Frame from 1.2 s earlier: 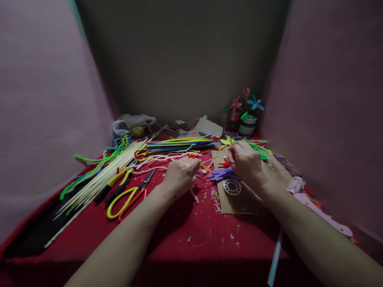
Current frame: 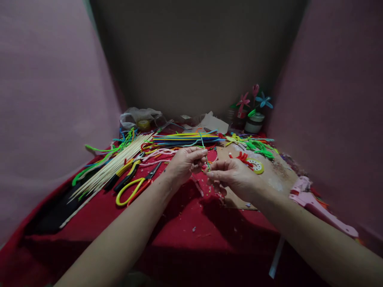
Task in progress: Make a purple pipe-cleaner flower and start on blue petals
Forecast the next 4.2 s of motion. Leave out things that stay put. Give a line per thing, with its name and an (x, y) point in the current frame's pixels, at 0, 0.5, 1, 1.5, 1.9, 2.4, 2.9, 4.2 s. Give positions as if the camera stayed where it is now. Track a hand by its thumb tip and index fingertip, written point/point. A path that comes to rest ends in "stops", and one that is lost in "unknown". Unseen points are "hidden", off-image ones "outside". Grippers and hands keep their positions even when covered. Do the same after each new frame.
thin green wire stem: (206, 159) (206, 164) (210, 163) (209, 164) (214, 170) (215, 196) (222, 182) (191, 161)
left hand: (210, 152)/(207, 155) (210, 153)/(206, 159) (211, 152)/(208, 155) (208, 152)/(207, 154) (213, 159)/(213, 161) (220, 180)/(219, 183) (221, 167)/(219, 172) (187, 156)/(188, 157)
right hand: (207, 175)/(210, 181) (206, 168)/(213, 181) (211, 171)/(217, 176) (215, 182)/(209, 182) (218, 183)/(213, 195) (220, 218)/(222, 239) (219, 194)/(211, 204) (205, 167)/(199, 170)

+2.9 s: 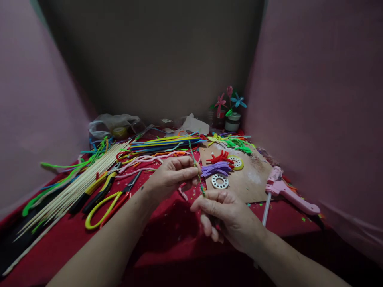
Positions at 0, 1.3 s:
thin green wire stem: (202, 185) (174, 166)
left hand: (199, 169)/(198, 175) (168, 162)/(170, 163)
right hand: (198, 198)/(193, 209) (185, 171)/(180, 176)

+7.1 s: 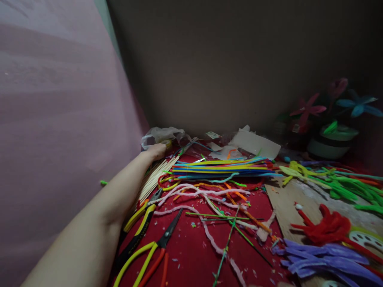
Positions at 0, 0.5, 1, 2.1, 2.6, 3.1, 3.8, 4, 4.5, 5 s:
bunch of yellow-tipped flower stamens: hidden hidden (199, 197) outside outside outside outside outside (255, 274) (297, 260)

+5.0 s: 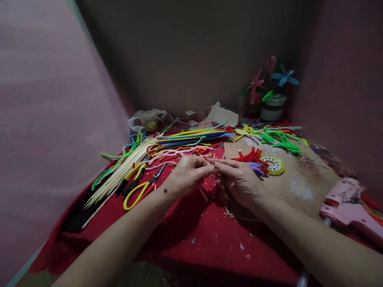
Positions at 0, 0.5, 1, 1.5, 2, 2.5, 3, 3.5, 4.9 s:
bunch of yellow-tipped flower stamens: (214, 163) (212, 168) (211, 171) (210, 174) (211, 175) (212, 174) (212, 176) (210, 178) (213, 175)
left hand: (217, 168)/(209, 176) (214, 175)/(208, 183) (213, 177)/(209, 184) (214, 177)/(212, 182) (214, 176)/(210, 182) (215, 174)/(209, 180) (215, 174)/(208, 182) (213, 178)/(213, 183) (213, 174)/(214, 177)
right hand: (215, 164)/(211, 164) (212, 166)/(209, 166) (211, 168)/(210, 168) (211, 169)/(211, 169) (210, 170)/(212, 170) (212, 170)/(212, 170) (211, 171)/(211, 169) (210, 173)/(206, 171) (213, 169)/(211, 168)

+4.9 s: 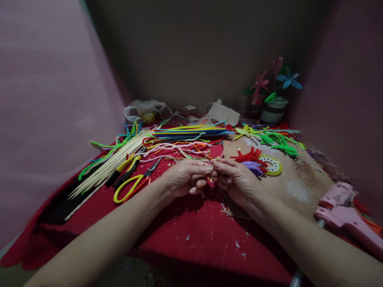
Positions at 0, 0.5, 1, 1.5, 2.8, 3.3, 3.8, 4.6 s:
yellow and red handled scissors: (136, 182) (136, 182) (136, 182) (136, 182) (137, 182) (136, 184) (142, 190) (157, 208)
bunch of yellow-tipped flower stamens: (212, 171) (212, 172) (211, 172) (212, 174) (216, 170) (222, 172) (221, 175) (217, 179)
left hand: (213, 170)/(214, 174) (213, 173)/(215, 175) (213, 171)/(215, 175) (214, 168)/(213, 164) (151, 170)/(147, 172) (138, 186)/(139, 179) unknown
right hand: (214, 165)/(212, 164) (213, 164)/(211, 164) (212, 166)/(207, 165) (211, 170)/(212, 171) (215, 168)/(214, 167) (223, 168)/(221, 167) (220, 170)/(221, 170) (216, 175)/(215, 174)

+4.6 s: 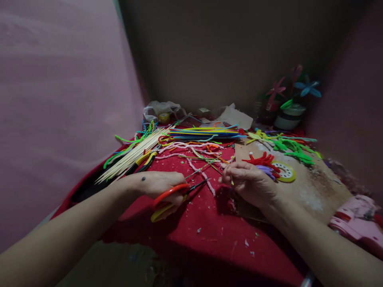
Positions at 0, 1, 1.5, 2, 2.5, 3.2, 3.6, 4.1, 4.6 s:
yellow and red handled scissors: (178, 195) (190, 188) (190, 190) (154, 165) (159, 164) stops
bunch of yellow-tipped flower stamens: (232, 177) (217, 182) (218, 184) (226, 180) (232, 179) (222, 169) (224, 170) (219, 165) (220, 164)
left hand: (188, 208)/(183, 213) (192, 198)/(195, 206) (195, 196)/(192, 200) (165, 164)/(157, 168) (203, 172)/(206, 171) (220, 164)/(219, 166) (224, 168)/(226, 167) (220, 166)/(220, 166) (221, 166)/(225, 164)
right hand: (230, 173)/(230, 172) (214, 182)/(216, 184) (216, 182)/(218, 184) (227, 174)/(227, 174) (231, 174)/(231, 175) (224, 167)/(223, 166) (222, 171)/(222, 170) (219, 173)/(218, 170) (221, 171)/(219, 168)

